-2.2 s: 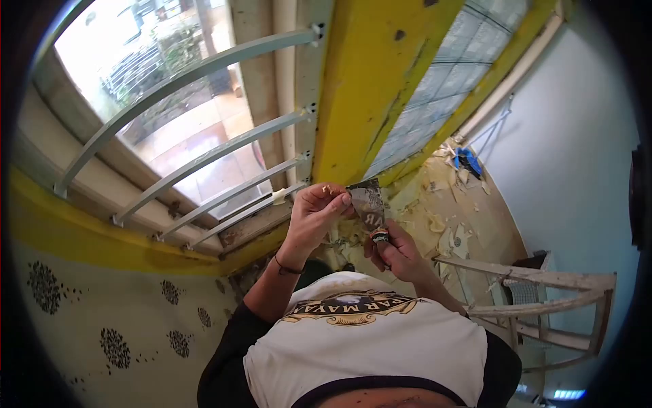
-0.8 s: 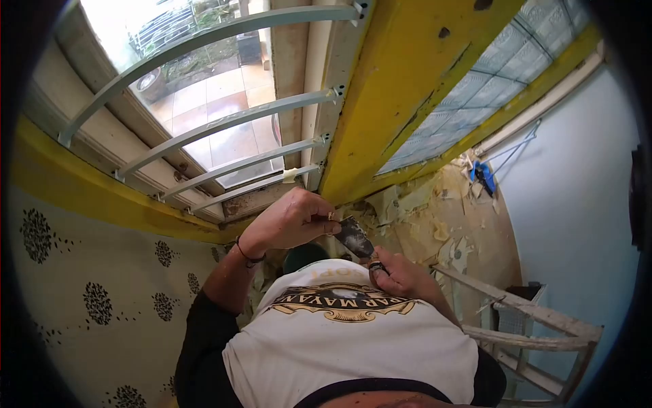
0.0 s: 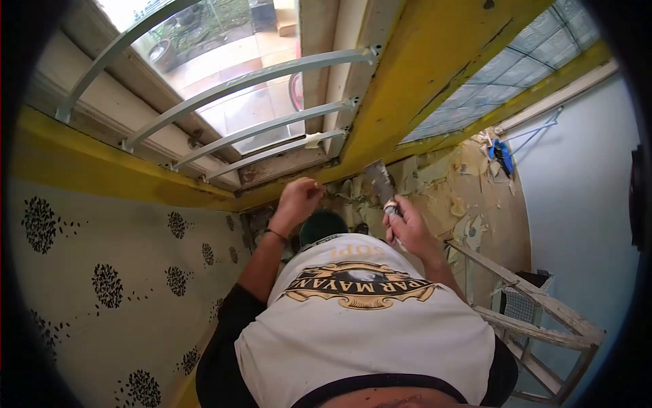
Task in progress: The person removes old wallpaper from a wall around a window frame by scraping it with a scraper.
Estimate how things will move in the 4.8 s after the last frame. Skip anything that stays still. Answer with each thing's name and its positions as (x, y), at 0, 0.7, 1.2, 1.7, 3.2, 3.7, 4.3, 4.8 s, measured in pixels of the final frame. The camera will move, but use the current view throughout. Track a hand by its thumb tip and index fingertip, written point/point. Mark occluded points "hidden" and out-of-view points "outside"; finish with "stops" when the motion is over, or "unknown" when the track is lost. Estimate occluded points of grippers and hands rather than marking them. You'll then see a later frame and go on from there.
metal scraper: (387, 198) (428, 77) (418, 104) (439, 142) (419, 184) (403, 176) (431, 92) (412, 97)
left hand: (321, 193)/(313, 197) (305, 250)/(295, 254) (363, 83)/(364, 62) (367, 113)/(370, 106) (296, 196)/(287, 176) (348, 213)/(348, 207) (384, 105)/(378, 65) (381, 115)/(381, 103)
right hand: (393, 214)/(388, 210) (422, 89)/(417, 93) (418, 113)/(414, 119) (437, 153)/(433, 153) (415, 195)/(417, 199) (400, 193)/(403, 194) (423, 110)/(425, 116) (400, 111)/(404, 116)

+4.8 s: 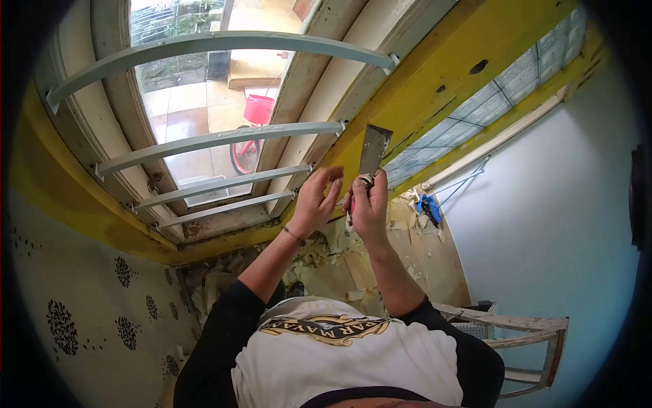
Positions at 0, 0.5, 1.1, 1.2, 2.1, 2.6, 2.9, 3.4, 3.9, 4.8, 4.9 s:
metal scraper: (369, 167) (376, 144) (369, 141) (370, 134) (362, 140) (338, 219) (336, 234) (384, 141) (367, 142) (362, 142) (361, 142)
left hand: (340, 181)/(339, 171) (344, 191)/(340, 166) (283, 114)/(274, 99) (279, 114)/(265, 114) (278, 116)/(264, 124) (308, 198)/(311, 198) (302, 201)/(306, 203) (274, 221)/(272, 221) (270, 242)/(264, 237) (277, 254)/(271, 247) (276, 255)/(270, 248)
right hand: (358, 179)/(361, 183) (379, 179)/(389, 133) (379, 172)/(385, 125) (376, 170)/(381, 121) (370, 182)/(367, 136) (339, 239)/(354, 196) (338, 257)/(347, 213) (385, 172)/(393, 124) (373, 180)/(376, 133) (368, 184)/(369, 138) (368, 185)/(368, 138)

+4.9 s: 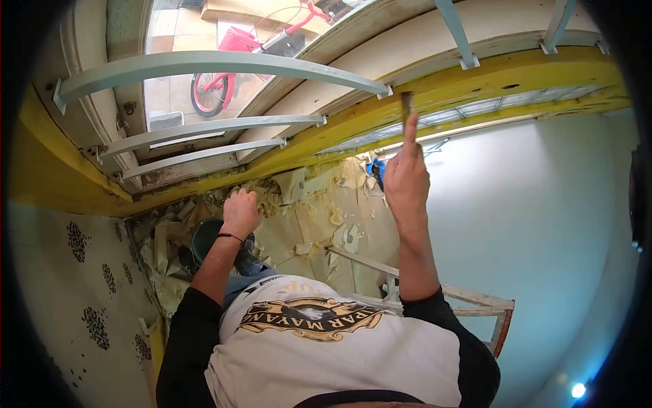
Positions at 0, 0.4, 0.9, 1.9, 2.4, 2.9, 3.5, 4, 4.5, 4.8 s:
metal scraper: (407, 114) (374, 122) (362, 127) (344, 134) (341, 137) (357, 180) (378, 133) (378, 141) (389, 169) (383, 184)
left hand: (260, 211)/(253, 203) (264, 213)/(256, 204) (260, 217)/(252, 207) (260, 213)/(254, 205) (272, 213)/(266, 203) (337, 161)/(339, 129) (341, 142)/(339, 124) (344, 147)/(337, 142) (367, 160)/(364, 157) (315, 173)/(315, 173)
right hand: (398, 156)/(420, 115) (372, 167)/(386, 126) (357, 166)/(373, 128) (347, 173)/(353, 136) (344, 176)/(350, 138) (353, 195)/(356, 182) (394, 139)/(391, 132) (391, 147)/(389, 143) (403, 175)/(398, 167) (400, 188)/(394, 176)

